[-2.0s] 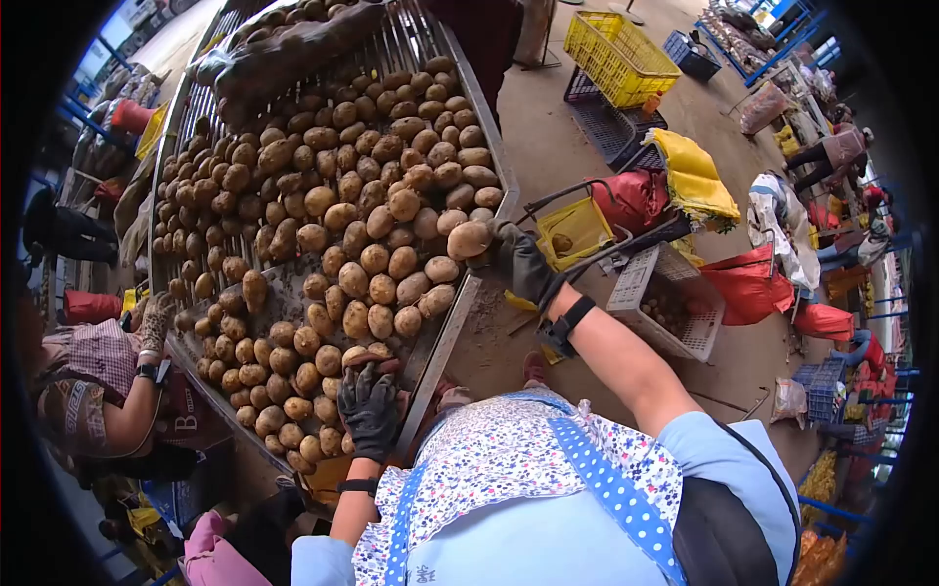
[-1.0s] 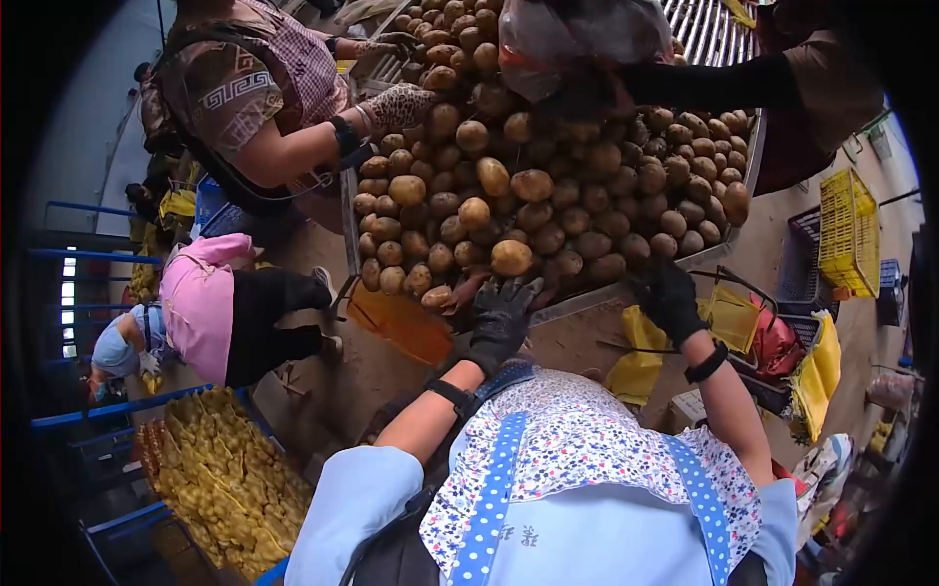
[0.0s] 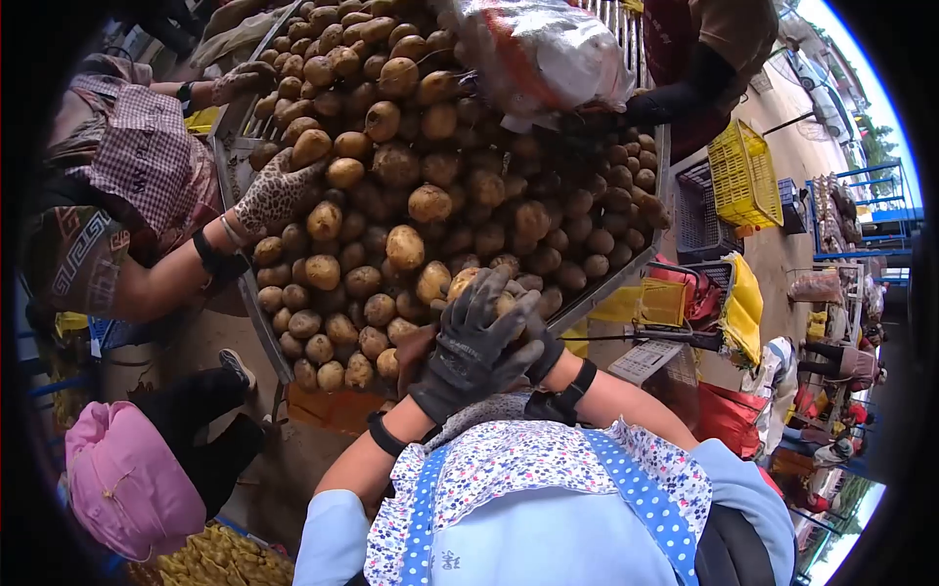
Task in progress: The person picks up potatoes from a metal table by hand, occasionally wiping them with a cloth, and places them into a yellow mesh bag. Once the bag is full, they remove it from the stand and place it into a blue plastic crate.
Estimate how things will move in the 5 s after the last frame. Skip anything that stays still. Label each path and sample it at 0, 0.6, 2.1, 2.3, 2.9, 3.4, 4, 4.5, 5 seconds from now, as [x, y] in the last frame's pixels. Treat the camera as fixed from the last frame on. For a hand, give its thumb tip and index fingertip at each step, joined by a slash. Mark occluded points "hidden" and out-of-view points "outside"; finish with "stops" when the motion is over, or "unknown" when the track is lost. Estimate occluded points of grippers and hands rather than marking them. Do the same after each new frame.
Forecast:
pair of potatoes: [420, 264] [430, 265] [693, 316] [690, 302] hidden hidden hidden hidden hidden
handful of potatoes: hidden hidden hidden hidden [399, 131] [470, 107] [687, 303] hidden hidden
potato: hidden hidden hidden hidden hidden hidden hidden [516, 143] [524, 76]
large potato: hidden hidden hidden hidden hidden hidden hidden [543, 92] [611, 118]
left hand: [498, 322]/[488, 276] [430, 238]/[403, 215] [676, 315]/[684, 298] [684, 284]/[681, 282] [383, 114]/[365, 89] [462, 105]/[467, 87] [686, 291]/[679, 287] [510, 136]/[515, 119] [541, 72]/[533, 70]
right hand: [491, 317]/[476, 289] [665, 284]/[637, 279] [693, 306]/[672, 300] [684, 307]/[663, 304] [429, 141]/[424, 120] [480, 93]/[464, 80] [701, 304]/[678, 297] [543, 102]/[539, 73] [617, 108]/[601, 104]

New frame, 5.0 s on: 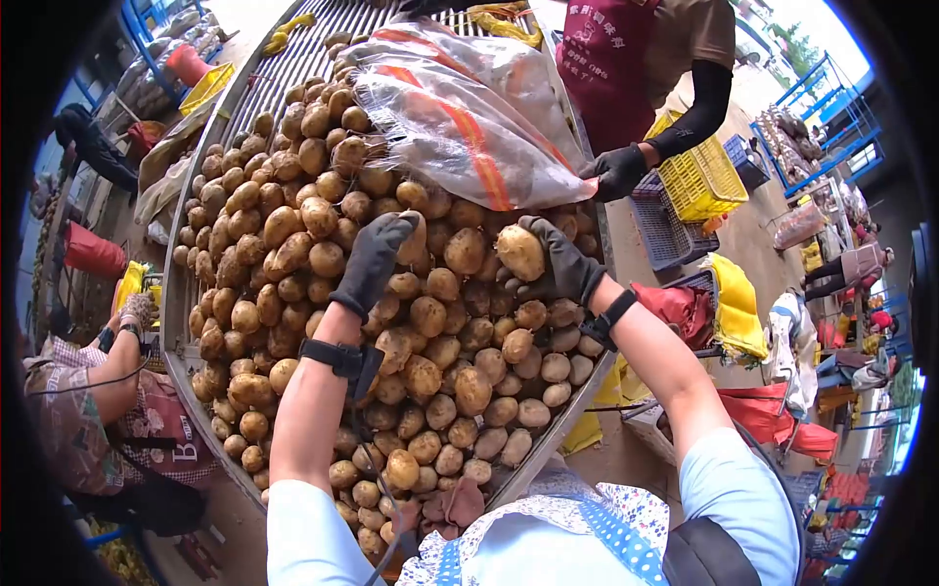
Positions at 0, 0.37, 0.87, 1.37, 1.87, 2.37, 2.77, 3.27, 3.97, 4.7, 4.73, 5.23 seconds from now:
yellow mesh bag: [628, 381] [628, 381] [628, 381] [628, 381] [628, 381] [628, 381] [619, 358] [626, 368] [519, 570] outside outside outside
metal bag stand: [646, 369] [646, 369] [646, 369] [646, 369] [646, 369] [646, 369] [620, 387] stops
potato: [409, 239] [532, 258] [671, 383] hidden hidden hidden hidden hidden hidden hidden hidden hidden
large potato: [519, 252] [535, 303] [668, 375] hidden hidden hidden hidden hidden hidden hidden hidden hidden
potato: hidden hidden [473, 488] [421, 478] [562, 475] hidden hidden hidden hidden hidden hidden hidden
potato: hidden hidden [482, 393] [397, 358] [606, 400] [679, 361] hidden hidden hidden hidden hidden hidden
left hand: [423, 231]/[418, 222] [544, 241]/[539, 228] [667, 391]/[661, 373] [398, 464]/[393, 448] [562, 433]/[553, 402] [625, 395]/[611, 385] [611, 357]/[606, 360] [617, 381]/[615, 382] outside outside outside outside
right hand: [522, 238]/[504, 235] [554, 282]/[530, 273] [686, 374]/[663, 375] [410, 380]/[385, 355] [608, 399]/[594, 386] [689, 388]/[691, 360] [687, 421]/[677, 416] [676, 297]/[677, 269] [515, 551]/[514, 543] outside outside outside

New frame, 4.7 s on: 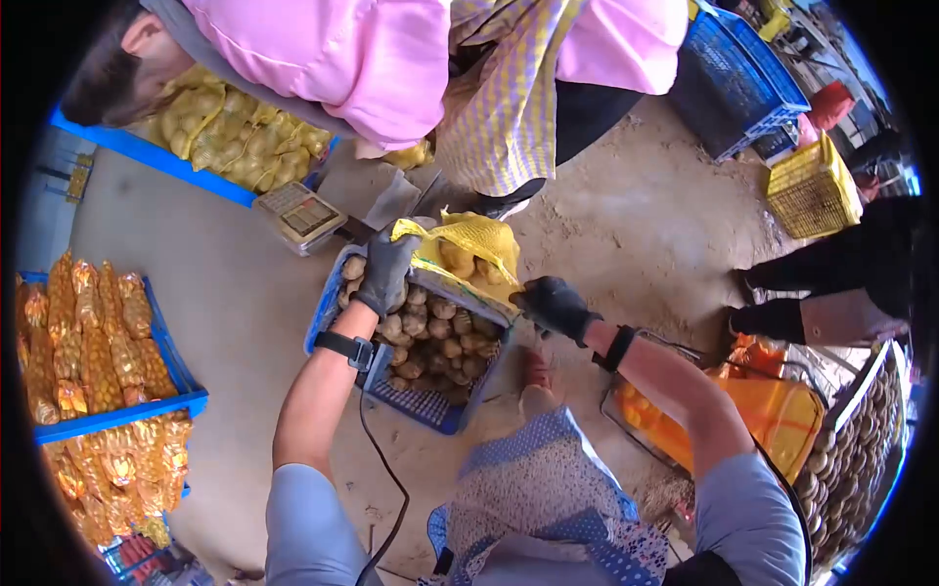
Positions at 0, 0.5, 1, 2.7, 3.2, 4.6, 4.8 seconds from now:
yellow mesh bag: [467, 253] [428, 254] [469, 293] hidden hidden hidden hidden
yellow mesh bag: [549, 539] [549, 539] [549, 539] hidden outside outside [638, 574]
left hand: [416, 235]/[424, 221] [381, 272]/[380, 265] [422, 373]/[426, 361] unknown
right hand: [512, 300]/[519, 307] [439, 298]/[446, 303] [600, 513]/[593, 510] unknown

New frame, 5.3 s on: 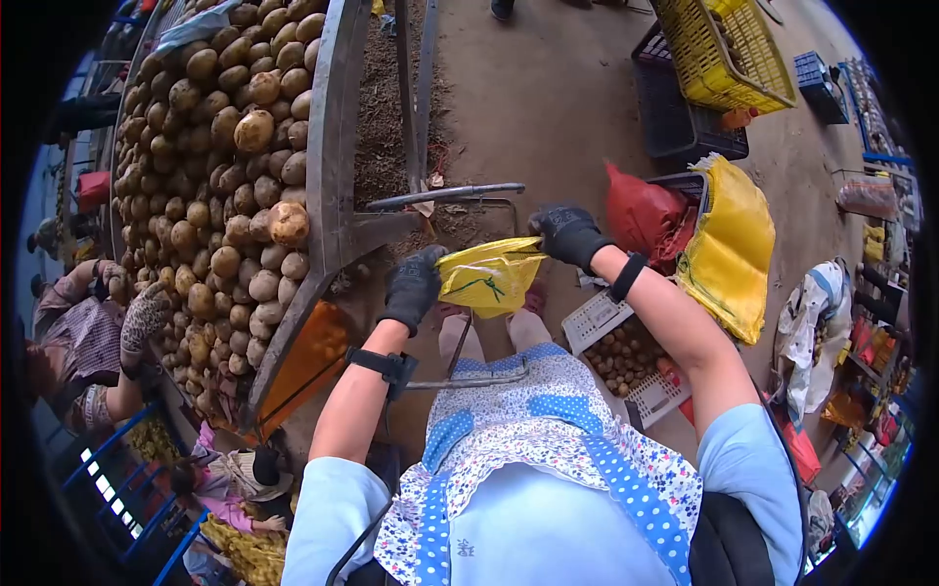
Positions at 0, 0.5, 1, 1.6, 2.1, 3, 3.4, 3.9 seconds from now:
yellow mesh bag: [489, 275] [445, 302] [439, 243] [439, 268] [424, 256] [447, 338] [452, 329] [432, 286]
metal bag stand: [462, 286] [462, 286] [462, 286] [462, 286] [462, 286] [461, 335] [456, 331] [406, 314]
left hand: [436, 267]/[442, 253] [393, 272]/[401, 261] [375, 227]/[378, 220] [377, 249]/[388, 238] [357, 212]/[387, 206] [400, 355]/[393, 339] [406, 351]/[402, 338] [391, 308]/[409, 287]
right hand: [543, 240]/[537, 232] [501, 280]/[492, 264] [495, 207]/[493, 195] [491, 281]/[495, 265] [487, 262]/[487, 245] [501, 356]/[518, 347] [509, 344]/[521, 334] [477, 325]/[496, 318]

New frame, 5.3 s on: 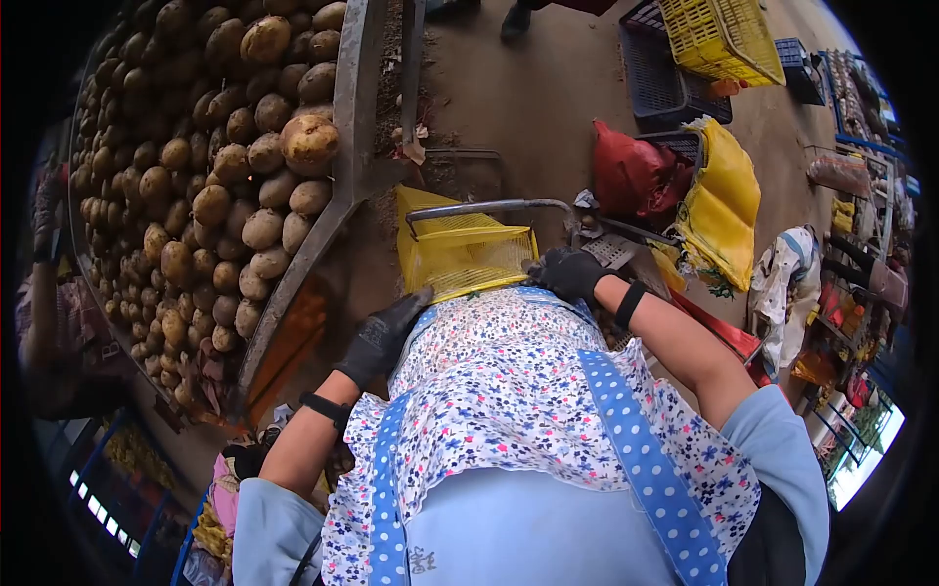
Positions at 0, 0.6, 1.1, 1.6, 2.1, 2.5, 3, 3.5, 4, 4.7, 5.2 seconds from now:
yellow mesh bag: [462, 252] [470, 219] [467, 253] [458, 239] [447, 231] [469, 262] [475, 242] [461, 233] stops
potato: hidden hidden hidden hidden hidden hidden hidden [217, 203] [215, 195] [470, 247] hidden
large blemished potato: [310, 142] [310, 142] [310, 142] [310, 142] [310, 142] [310, 142] [310, 142] [310, 142] [310, 142] [320, 117] [747, 110]
left hand: [416, 320]/[427, 289] [425, 223]/[419, 200] [408, 271]/[385, 250] [408, 269]/[405, 259] [408, 288]/[408, 282] [412, 308]/[409, 304] [395, 288]/[406, 287] [312, 324]/[320, 315] [168, 260]/[143, 243] [302, 154]/[294, 102] [237, 343]/[244, 319]
right hand: [527, 275]/[545, 266] [524, 256]/[538, 258] [530, 288]/[552, 295] [522, 262]/[537, 269] [514, 213]/[527, 231] [536, 287]/[549, 290] [542, 267]/[546, 261] [477, 245]/[478, 249] [192, 220]/[179, 200] [468, 249]/[473, 233] [777, 121]/[747, 107]

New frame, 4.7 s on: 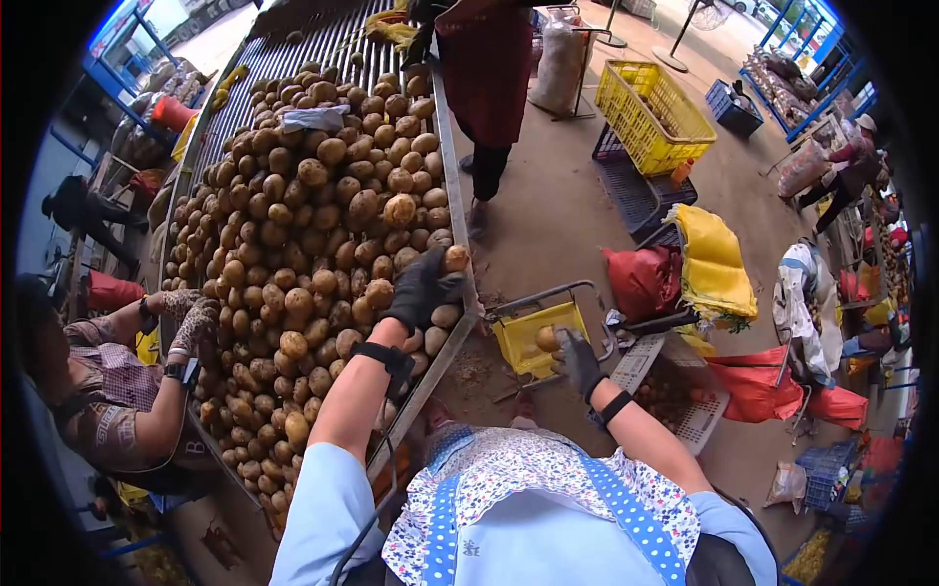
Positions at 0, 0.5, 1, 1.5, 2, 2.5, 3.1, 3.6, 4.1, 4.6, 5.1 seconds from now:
large blemished potato: [453, 259] [679, 185] hidden hidden hidden hidden hidden hidden hidden hidden hidden
potato: hidden hidden [287, 432] [292, 427] [317, 396] [528, 336] hidden hidden hidden hidden hidden
pair of potatoes: hidden hidden [308, 336] [308, 336] [340, 378] [548, 334] hidden hidden hidden hidden hidden
pair of potatoes: hidden hidden hidden hidden hidden hidden [239, 262] [231, 284] [375, 358] [620, 439] [566, 349]
left hand: [460, 274]/[450, 246] [419, 389]/[420, 377] [298, 462]/[299, 452] [295, 428]/[278, 412] [295, 395]/[311, 377] [466, 346]/[450, 324] [235, 290]/[217, 272] [243, 297]/[225, 279] [370, 374]/[358, 337] [547, 442]/[565, 408] [371, 466]/[360, 450]
right hand: [554, 330]/[551, 326] [694, 180]/[675, 184] [325, 334]/[313, 315] [289, 342]/[266, 316] [321, 378]/[317, 349] [562, 327]/[544, 339] [239, 262]/[229, 251] [237, 272]/[239, 267] [307, 350]/[304, 339] [639, 424]/[618, 415] [579, 330]/[560, 333]

